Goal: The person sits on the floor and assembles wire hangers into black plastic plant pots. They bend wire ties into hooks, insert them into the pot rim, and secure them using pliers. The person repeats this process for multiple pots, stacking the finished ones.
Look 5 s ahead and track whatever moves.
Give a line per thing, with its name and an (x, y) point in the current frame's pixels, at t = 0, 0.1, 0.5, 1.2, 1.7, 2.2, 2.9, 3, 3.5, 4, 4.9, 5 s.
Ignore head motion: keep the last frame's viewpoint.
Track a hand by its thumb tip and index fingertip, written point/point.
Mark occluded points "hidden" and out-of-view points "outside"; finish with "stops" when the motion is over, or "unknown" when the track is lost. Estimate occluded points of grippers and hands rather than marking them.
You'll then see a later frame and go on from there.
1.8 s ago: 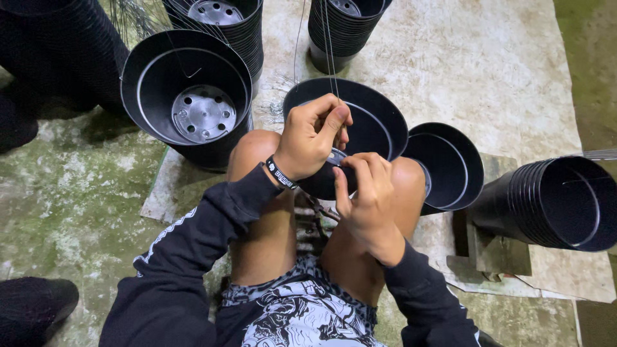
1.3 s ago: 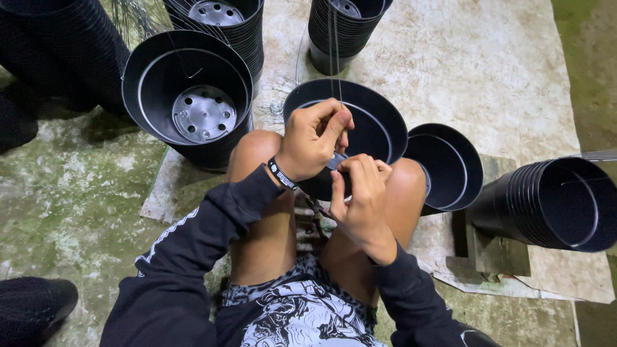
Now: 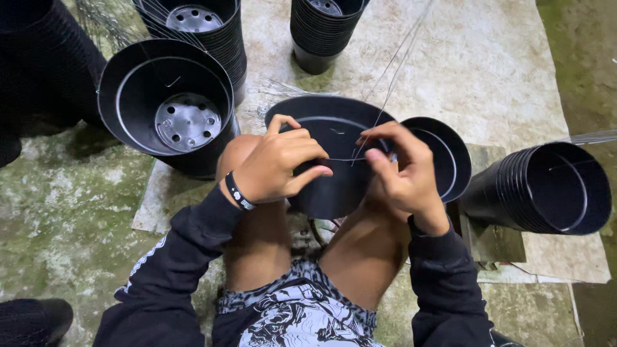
left hand: (329, 174)/(321, 162) (328, 177)/(322, 164) (323, 180)/(322, 166) (346, 175)/(346, 171) (348, 170)/(346, 168) (345, 177)/(352, 172) (356, 160)/(354, 156) (356, 154)/(355, 153) (355, 152)/(354, 154) (355, 153)/(353, 153) (353, 140)/(351, 141) (353, 140)/(351, 140)
right hand: (371, 153)/(367, 137) (364, 158)/(363, 147) (362, 163)/(360, 157) (365, 161)/(367, 161) (359, 154)/(361, 155) (353, 147)/(356, 151) (346, 185)/(358, 168) (347, 182)/(357, 165) (362, 177)/(357, 165) (348, 171)/(346, 169) (342, 165)/(352, 156) (342, 165)/(348, 159)

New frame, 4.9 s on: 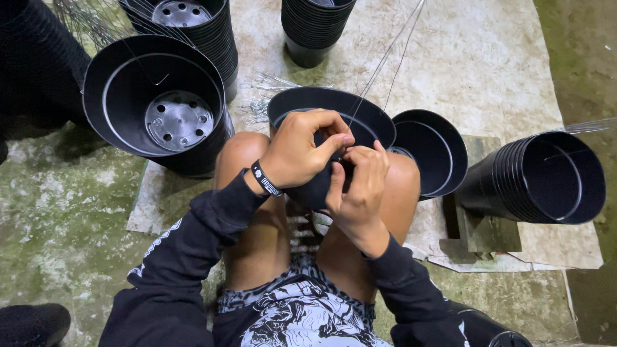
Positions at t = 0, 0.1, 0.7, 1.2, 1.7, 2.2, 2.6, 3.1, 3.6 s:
black plastic pot with wire hanger: (331, 145) (330, 145) (332, 146) (319, 201) (337, 194) (352, 133) (344, 179) (350, 183) (362, 175)
left hand: (347, 136)/(345, 137) (348, 136)/(346, 136) (348, 133)/(347, 129) (290, 117)/(296, 103) (307, 127)/(306, 121) (297, 98)/(294, 89) (336, 39)/(343, 48) (364, 36)/(364, 53) (376, 22)/(373, 37)
right hand: (337, 161)/(347, 153) (337, 161)/(343, 156) (338, 162)/(343, 159) (411, 155)/(404, 176) (446, 149)/(439, 128) (355, 187)/(341, 164) (344, 229)/(334, 211) (336, 233)/(337, 222) (340, 232)/(338, 218)

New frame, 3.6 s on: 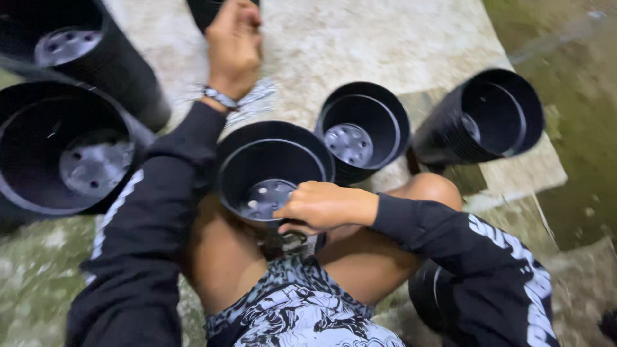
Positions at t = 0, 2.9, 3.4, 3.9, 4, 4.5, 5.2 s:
black plastic pot with wire hanger: (274, 176) (509, 105) (498, 105) (488, 104) stops
bundle of silver wires: (249, 98) (249, 98) (249, 98) (249, 98) (249, 98) (233, 96) (255, 107)
right hand: (284, 233)/(281, 219) (471, 132)/(477, 141) (460, 133)/(471, 141) (419, 101)/(427, 81) (383, 90)/(387, 75) (306, 126)/(300, 109) (311, 129)/(304, 116)

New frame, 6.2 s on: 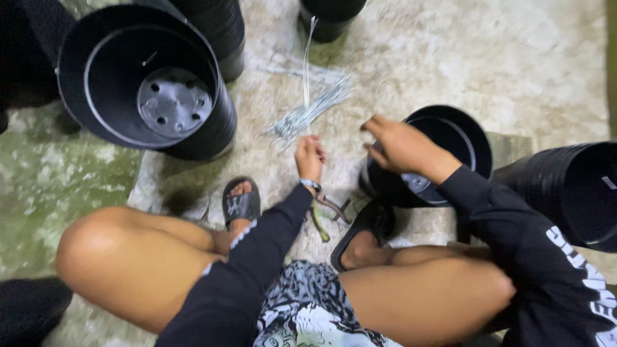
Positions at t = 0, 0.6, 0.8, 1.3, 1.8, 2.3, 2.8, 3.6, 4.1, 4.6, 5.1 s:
thin metal wire hanger strands: (308, 87) (328, 82) (333, 81) (304, 93) (290, 101) (301, 106) (307, 100) (318, 119) (331, 131) (356, 133) (358, 130)
left hand: (309, 133)/(319, 136) (360, 143)/(367, 137) (359, 142)/(367, 138) (355, 140)/(364, 143) (346, 137)/(355, 138) (345, 136)/(354, 137) (348, 139)/(349, 142) (342, 130)/(342, 135) (323, 118)/(321, 121) (295, 101)/(297, 104) (285, 94)/(287, 95)
right hand: (367, 150)/(367, 132) (367, 149)/(369, 137) (371, 144)/(368, 137) (358, 163)/(358, 136) (359, 166)/(356, 138) (360, 168)/(355, 138) (360, 171)/(357, 147) (353, 178)/(351, 150) (367, 176)/(366, 149) (422, 156)/(416, 140) (438, 159)/(430, 145)

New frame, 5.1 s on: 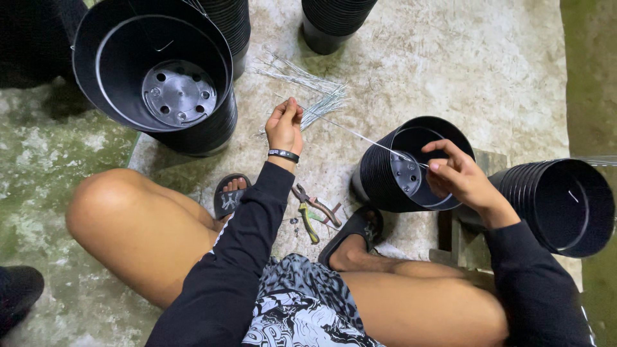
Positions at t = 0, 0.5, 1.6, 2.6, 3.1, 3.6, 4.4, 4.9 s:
thin metal wire hanger strands: (359, 135) (354, 134) (340, 170) (363, 174) (365, 172) (338, 157) (286, 181) (285, 190)
left hand: (291, 97)/(292, 98) (286, 95)/(286, 96) (293, 142)/(286, 138) (360, 180)/(356, 176) (362, 177)/(359, 173) (335, 160)/(332, 159) (298, 180)/(298, 180) (295, 186)/(295, 187)
right hand: (432, 165)/(424, 153) (441, 166)/(424, 157) (436, 177)/(408, 170) (368, 180)/(369, 173) (370, 174)/(372, 171) (340, 159)/(345, 158) (298, 219)/(313, 202) (304, 203)/(300, 203)

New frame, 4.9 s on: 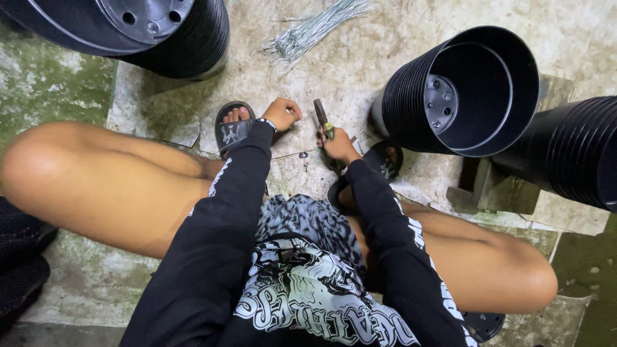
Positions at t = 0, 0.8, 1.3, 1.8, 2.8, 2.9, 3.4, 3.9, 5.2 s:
pliers with green and red handles: (326, 125) (315, 128) (314, 127) (313, 127) (313, 130) (313, 129) (313, 129) (313, 130) (312, 123)
right hand: (317, 132)/(313, 132) (304, 137)/(296, 133) (306, 136)/(299, 131) (304, 136)/(298, 129) (297, 133)/(302, 133) (297, 132)/(304, 134) (297, 130)/(304, 132) (298, 129)/(305, 131) (299, 123)/(304, 127)

